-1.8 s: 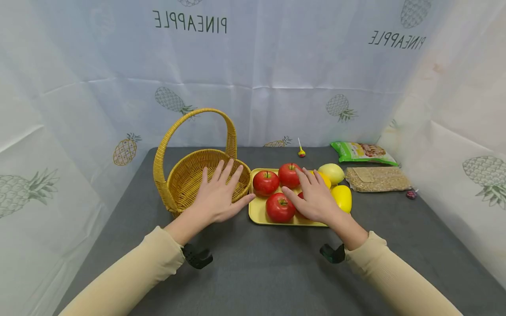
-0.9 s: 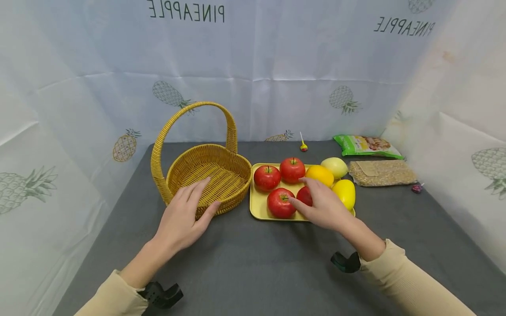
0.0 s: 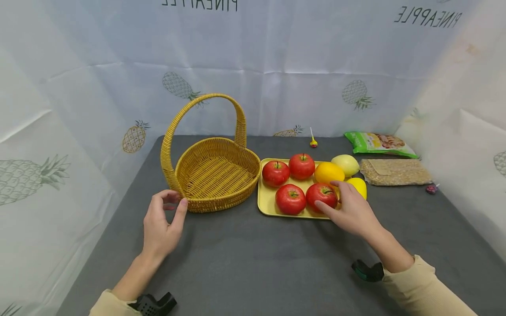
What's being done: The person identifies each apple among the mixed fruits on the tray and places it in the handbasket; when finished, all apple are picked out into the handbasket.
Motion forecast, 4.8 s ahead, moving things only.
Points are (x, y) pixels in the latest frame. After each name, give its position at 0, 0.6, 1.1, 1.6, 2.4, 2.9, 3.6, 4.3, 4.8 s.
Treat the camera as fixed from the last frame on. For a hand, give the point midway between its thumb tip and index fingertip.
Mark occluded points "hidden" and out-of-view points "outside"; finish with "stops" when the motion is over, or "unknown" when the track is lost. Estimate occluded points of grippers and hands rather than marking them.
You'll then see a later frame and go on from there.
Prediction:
red apple: (321, 197) (321, 197) (318, 196) (316, 195) (313, 184) (302, 172) (276, 160) (262, 157) (252, 156)
left hand: (177, 199) (165, 182) (178, 183) (181, 190) (184, 191) stops
right hand: (326, 195) (324, 198) (322, 197) (321, 196) (322, 184) (312, 172) (287, 161) (270, 157) (258, 156)

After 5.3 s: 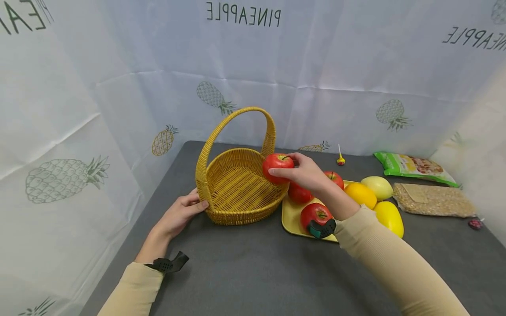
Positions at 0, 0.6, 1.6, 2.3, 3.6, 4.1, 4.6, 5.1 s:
red apple: (278, 169) (269, 167) (263, 168) (256, 166) (246, 169) stops
right hand: (279, 164) (269, 164) (261, 165) (254, 164) (244, 163) (244, 166) (246, 167) (249, 165)

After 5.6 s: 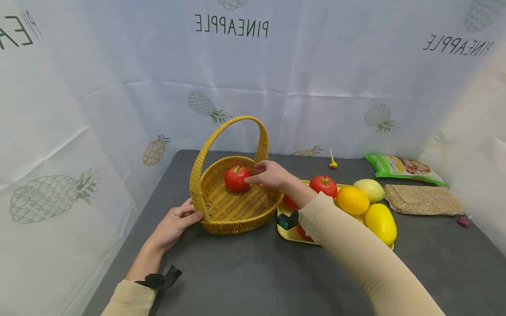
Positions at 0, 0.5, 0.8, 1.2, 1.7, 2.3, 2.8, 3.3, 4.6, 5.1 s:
red apple: (304, 231) (304, 231) (304, 231) (304, 231) (304, 231) (304, 231) (304, 231) (312, 221) (303, 216) (299, 214)
right hand: (248, 173) (267, 174) (283, 174) (298, 183) (311, 195) (317, 209) (316, 215) (312, 219) (304, 213) (301, 213)

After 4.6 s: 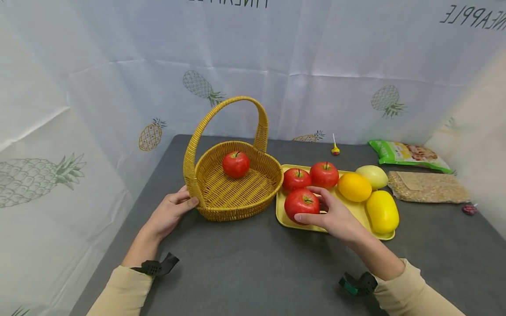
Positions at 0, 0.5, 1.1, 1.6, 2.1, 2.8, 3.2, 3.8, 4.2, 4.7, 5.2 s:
red apple: (302, 205) (299, 203) (285, 203) (271, 195) (264, 189) (254, 180) (250, 182) (244, 177) (241, 175) (235, 171) (230, 173)
right hand: (304, 202) (300, 201) (285, 200) (274, 191) (265, 185) (254, 175) (249, 178) (242, 172) (239, 170) (233, 167) (227, 169)

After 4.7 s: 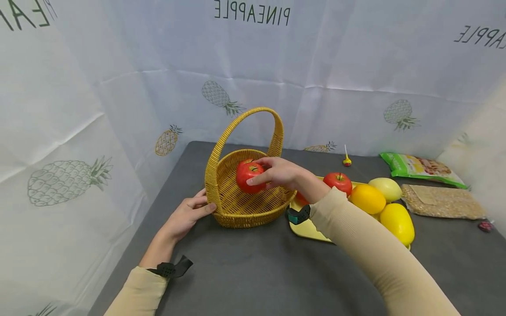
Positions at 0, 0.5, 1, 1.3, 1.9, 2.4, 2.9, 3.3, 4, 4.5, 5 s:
red apple: (251, 177) (246, 179) (240, 185) (238, 189) (234, 196) stops
right hand: (249, 173) (244, 175) (238, 183) (235, 187) (228, 192) (229, 189) (234, 186) (243, 185) (263, 187) (283, 185) (302, 185)

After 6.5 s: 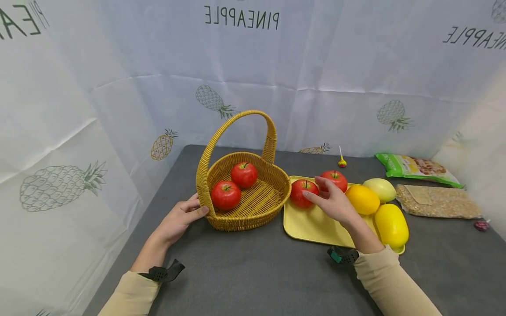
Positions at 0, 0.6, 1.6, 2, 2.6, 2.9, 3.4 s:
red apple: (304, 193) (304, 194) (304, 197) (304, 202) (305, 204) (305, 205) (307, 201)
right hand: (312, 186) (309, 186) (311, 191) (307, 196) (305, 202) (305, 201) (310, 196)

